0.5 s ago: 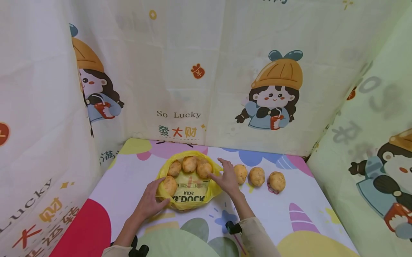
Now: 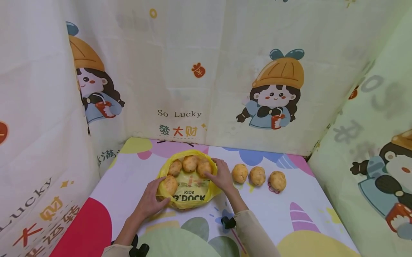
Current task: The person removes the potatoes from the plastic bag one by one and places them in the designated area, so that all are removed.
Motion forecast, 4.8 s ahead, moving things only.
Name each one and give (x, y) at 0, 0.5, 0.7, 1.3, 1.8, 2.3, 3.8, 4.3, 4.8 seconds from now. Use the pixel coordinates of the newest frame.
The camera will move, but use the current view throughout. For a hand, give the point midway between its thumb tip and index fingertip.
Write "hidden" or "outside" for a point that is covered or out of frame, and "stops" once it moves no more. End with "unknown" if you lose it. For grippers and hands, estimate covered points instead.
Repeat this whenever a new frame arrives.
yellow-brown potato: (204, 169) (204, 169) (204, 168) (204, 168) (205, 169) (206, 169) (217, 176) (226, 181) (235, 187)
right hand: (208, 167) (205, 168) (204, 168) (204, 170) (204, 170) (206, 170) (217, 179) (226, 186) (236, 192)

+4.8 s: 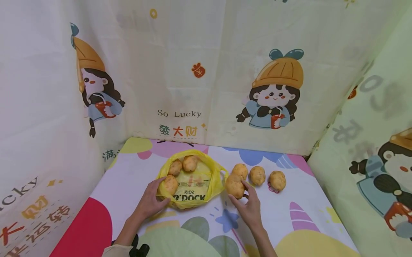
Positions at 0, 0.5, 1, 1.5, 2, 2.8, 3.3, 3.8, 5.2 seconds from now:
yellow-brown potato: (234, 186) (239, 190) (238, 193) stops
left hand: (166, 190) (166, 190) (166, 190) (166, 190) (166, 190) (167, 187) (167, 180) (165, 176) (165, 176)
right hand: (236, 191) (240, 194) (240, 196) (241, 197) (242, 197) (234, 191) (210, 186) (190, 184) (171, 187)

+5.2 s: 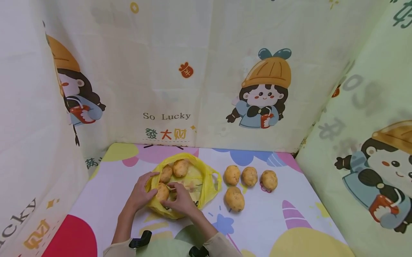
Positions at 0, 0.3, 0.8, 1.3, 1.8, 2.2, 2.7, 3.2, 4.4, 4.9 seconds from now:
yellow-brown potato: (162, 192) (161, 192) (161, 193) (161, 193) (165, 194) (171, 195) (182, 197) (196, 199) (232, 200) (243, 199)
left hand: (155, 184) (155, 184) (155, 184) (155, 185) (154, 185) (153, 186) (156, 190) (157, 193) (155, 195) (154, 196)
right hand: (162, 196) (160, 197) (159, 196) (157, 196) (162, 196) (170, 197) (181, 200) (195, 202) (232, 204) (246, 203)

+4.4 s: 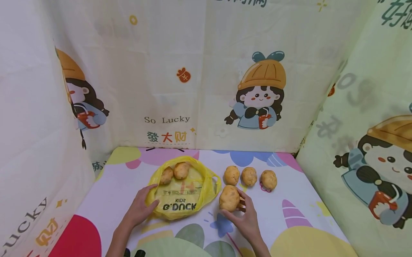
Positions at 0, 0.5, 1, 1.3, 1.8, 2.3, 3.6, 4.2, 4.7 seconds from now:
yellow-brown potato: (229, 198) (241, 198) (249, 197) (253, 197) stops
right hand: (230, 202) (243, 202) (252, 200) (255, 200) (258, 201) (256, 201) (255, 194) (242, 191) (225, 186)

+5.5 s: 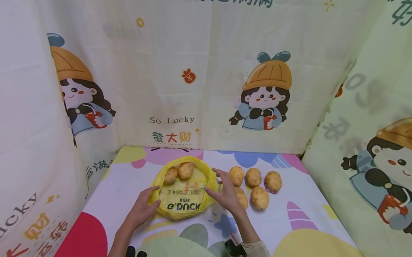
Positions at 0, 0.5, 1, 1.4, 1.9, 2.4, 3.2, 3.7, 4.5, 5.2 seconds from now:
right hand: (207, 180) (198, 177) (193, 175) (188, 173) (186, 172) (186, 170) (185, 170) (184, 171) (185, 173) (189, 176)

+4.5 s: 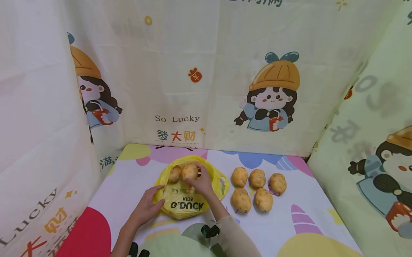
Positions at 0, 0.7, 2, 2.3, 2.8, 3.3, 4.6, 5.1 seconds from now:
yellow-brown potato: (190, 173) (193, 175) (220, 184) (229, 186) (243, 188) (252, 189) (271, 194) (281, 199)
right hand: (189, 172) (193, 175) (222, 188) (231, 189) (245, 191) (255, 192) (275, 196) (285, 201)

